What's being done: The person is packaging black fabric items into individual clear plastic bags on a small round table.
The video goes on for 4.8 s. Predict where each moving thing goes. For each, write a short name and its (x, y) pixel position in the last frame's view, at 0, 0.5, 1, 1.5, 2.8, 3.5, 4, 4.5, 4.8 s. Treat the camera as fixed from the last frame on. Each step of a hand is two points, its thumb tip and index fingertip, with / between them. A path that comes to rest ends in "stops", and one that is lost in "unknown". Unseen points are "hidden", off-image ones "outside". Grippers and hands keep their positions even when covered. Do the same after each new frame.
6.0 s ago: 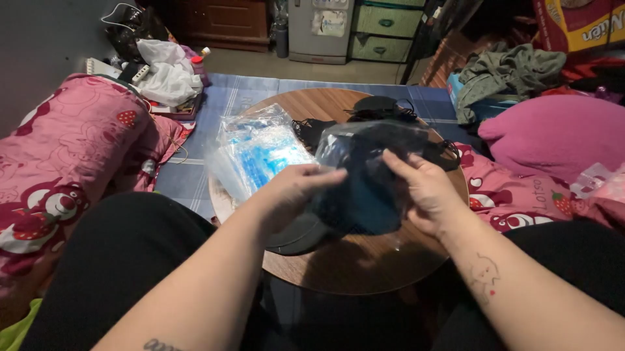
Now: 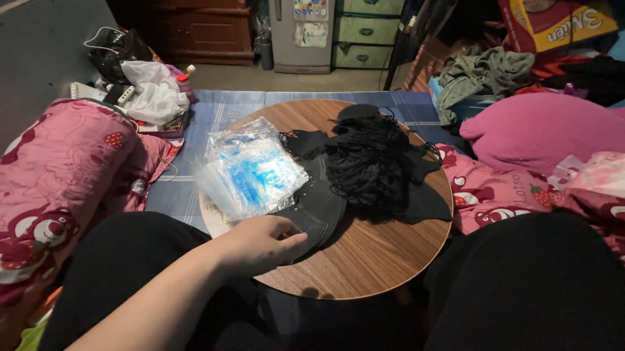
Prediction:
bundle of black face masks: (369, 161) (369, 161) (369, 161) (369, 161) (369, 161) (360, 166) (343, 202) (339, 209) (339, 209)
left hand: (306, 235)/(298, 238) (305, 235)/(297, 243) (302, 252)/(289, 259) (300, 252)/(287, 261) (299, 255)/(274, 267) (296, 267)/(282, 275) (296, 270)/(280, 276) (294, 270)/(278, 276) (305, 253)/(289, 261)

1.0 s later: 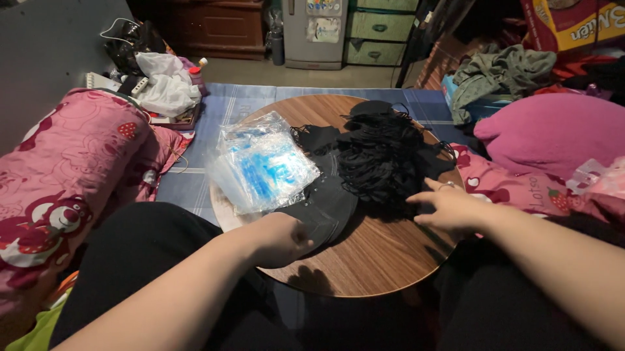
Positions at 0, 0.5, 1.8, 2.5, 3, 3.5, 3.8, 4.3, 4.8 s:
bundle of black face masks: (383, 158) (383, 158) (383, 158) (372, 161) (355, 198) (351, 203) stops
left hand: (311, 246)/(297, 252) (308, 246)/(295, 255) (307, 249)/(282, 261) (304, 261)/(289, 268) (304, 264)/(288, 269) (302, 264)/(286, 269) (314, 248)/(297, 255) (317, 245)/(299, 254) (312, 242)/(300, 252)
right hand: (415, 220)/(410, 201) (384, 215)/(369, 205) (358, 191)/(371, 133) (389, 154)/(378, 140) (384, 216)/(356, 196) (370, 184)/(379, 184) (376, 177)/(388, 169) (377, 179)/(387, 164) (375, 177)/(388, 171)

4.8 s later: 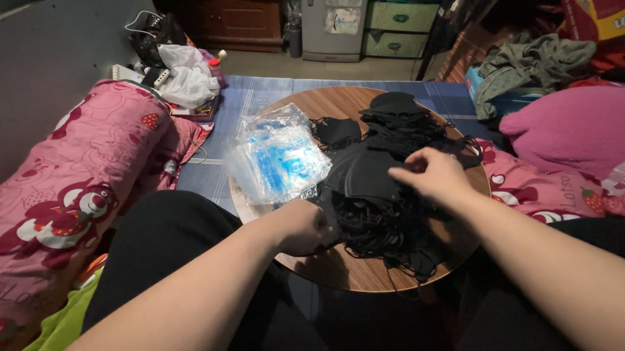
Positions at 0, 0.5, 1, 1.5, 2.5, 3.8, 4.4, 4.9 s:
black face mask: (373, 174) (380, 175) (375, 177) (355, 192) (348, 192) (346, 188) (340, 189) (332, 182)
black face mask: hidden hidden hidden (456, 195) (451, 198) (448, 184) (391, 164) (356, 184)
left hand: (330, 235)/(317, 245) (326, 236)/(315, 241) (309, 135)/(331, 171) (361, 164)/(365, 175) (341, 174)/(357, 177) (350, 162)/(356, 172) (350, 162)/(357, 170) (349, 162)/(359, 176)
right hand: (396, 172)/(409, 166) (398, 172)/(408, 167) (388, 152)/(383, 134) (376, 172)/(378, 158) (496, 198)/(514, 217) (452, 167)/(471, 162) (405, 133)/(401, 127) (360, 168)/(353, 137)

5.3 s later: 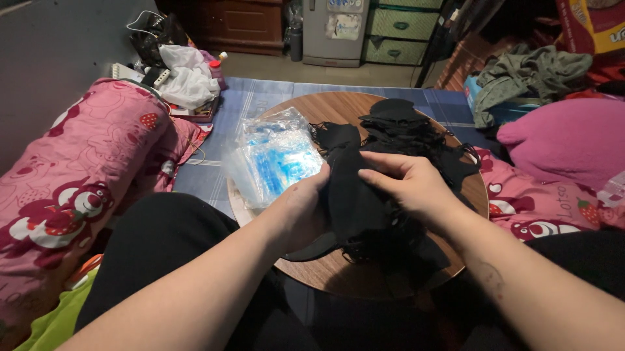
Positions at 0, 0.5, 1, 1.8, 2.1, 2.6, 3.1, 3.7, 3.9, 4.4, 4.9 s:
left hand: (334, 152)/(361, 178) (339, 146)/(361, 175) (371, 177)/(368, 186) (367, 180)/(367, 188) (366, 181)/(365, 189) (347, 188)/(355, 188) (347, 188)/(354, 188) stops
right hand: (358, 175)/(358, 150) (354, 174)/(358, 153) (349, 177)/(352, 155) (405, 150)/(413, 151) (436, 206)/(464, 203) (446, 213)/(493, 214) (445, 214)/(490, 215) (445, 215)/(482, 203) (458, 198)/(469, 189) (469, 191)/(476, 183) (467, 192)/(478, 184)

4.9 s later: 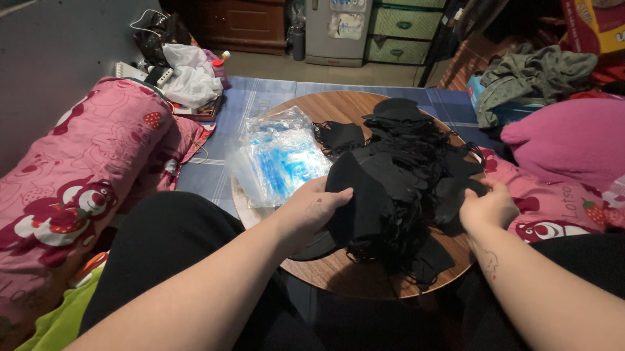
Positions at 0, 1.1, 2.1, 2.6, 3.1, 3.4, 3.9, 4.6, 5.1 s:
black face mask: (456, 201) (423, 139) (361, 196) (362, 198) (361, 199) (359, 196) (360, 196) (359, 197) (347, 196)
black face mask: hidden (451, 209) (451, 209) (451, 209) (451, 209) (451, 209) (450, 208) (455, 199) (398, 171)
left hand: (353, 191)/(360, 192) (351, 168)/(353, 174) (331, 144)/(360, 174) (372, 167)/(372, 178) (362, 167)/(367, 178) (358, 165)/(361, 176) (359, 166)/(362, 177) (354, 169)/(359, 179) (355, 164)/(359, 176)
right hand: (472, 192)/(482, 184) (449, 128)/(450, 137) (357, 174)/(360, 156) (359, 175)/(363, 160) (359, 172)/(364, 162) (443, 168)/(457, 165) (448, 221)/(479, 224) (463, 191)/(477, 193) (409, 144)/(420, 136)

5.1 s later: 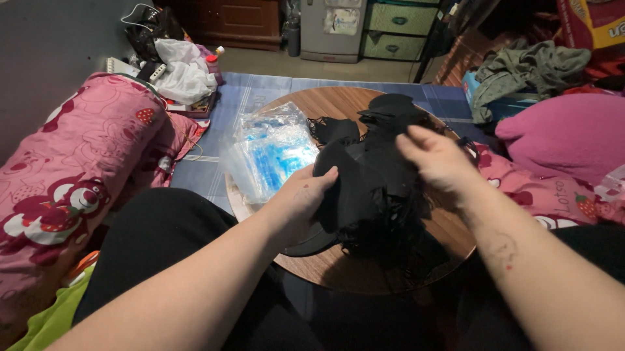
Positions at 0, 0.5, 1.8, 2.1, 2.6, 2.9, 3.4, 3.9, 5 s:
black face mask: (393, 164) (358, 193) (353, 196) (345, 189) (342, 191) (341, 191) (338, 193) (324, 186) (324, 174)
black face mask: hidden hidden hidden (381, 173) (379, 174) (377, 173) (395, 156) (369, 180) (356, 194)
left hand: (350, 158)/(354, 170) (341, 145)/(358, 173) (369, 175)/(361, 184) (356, 171)/(353, 179) (348, 172)/(347, 178) (349, 172)/(347, 177) (343, 173)/(343, 179) (345, 166)/(344, 170) (350, 141)/(355, 168)
right hand: (404, 138)/(415, 130) (357, 172)/(361, 158) (356, 169)/(367, 168) (382, 189)/(405, 176) (382, 196)/(404, 176) (381, 195)/(398, 175) (413, 137)/(421, 137) (381, 149)/(384, 145) (345, 165)/(357, 155)

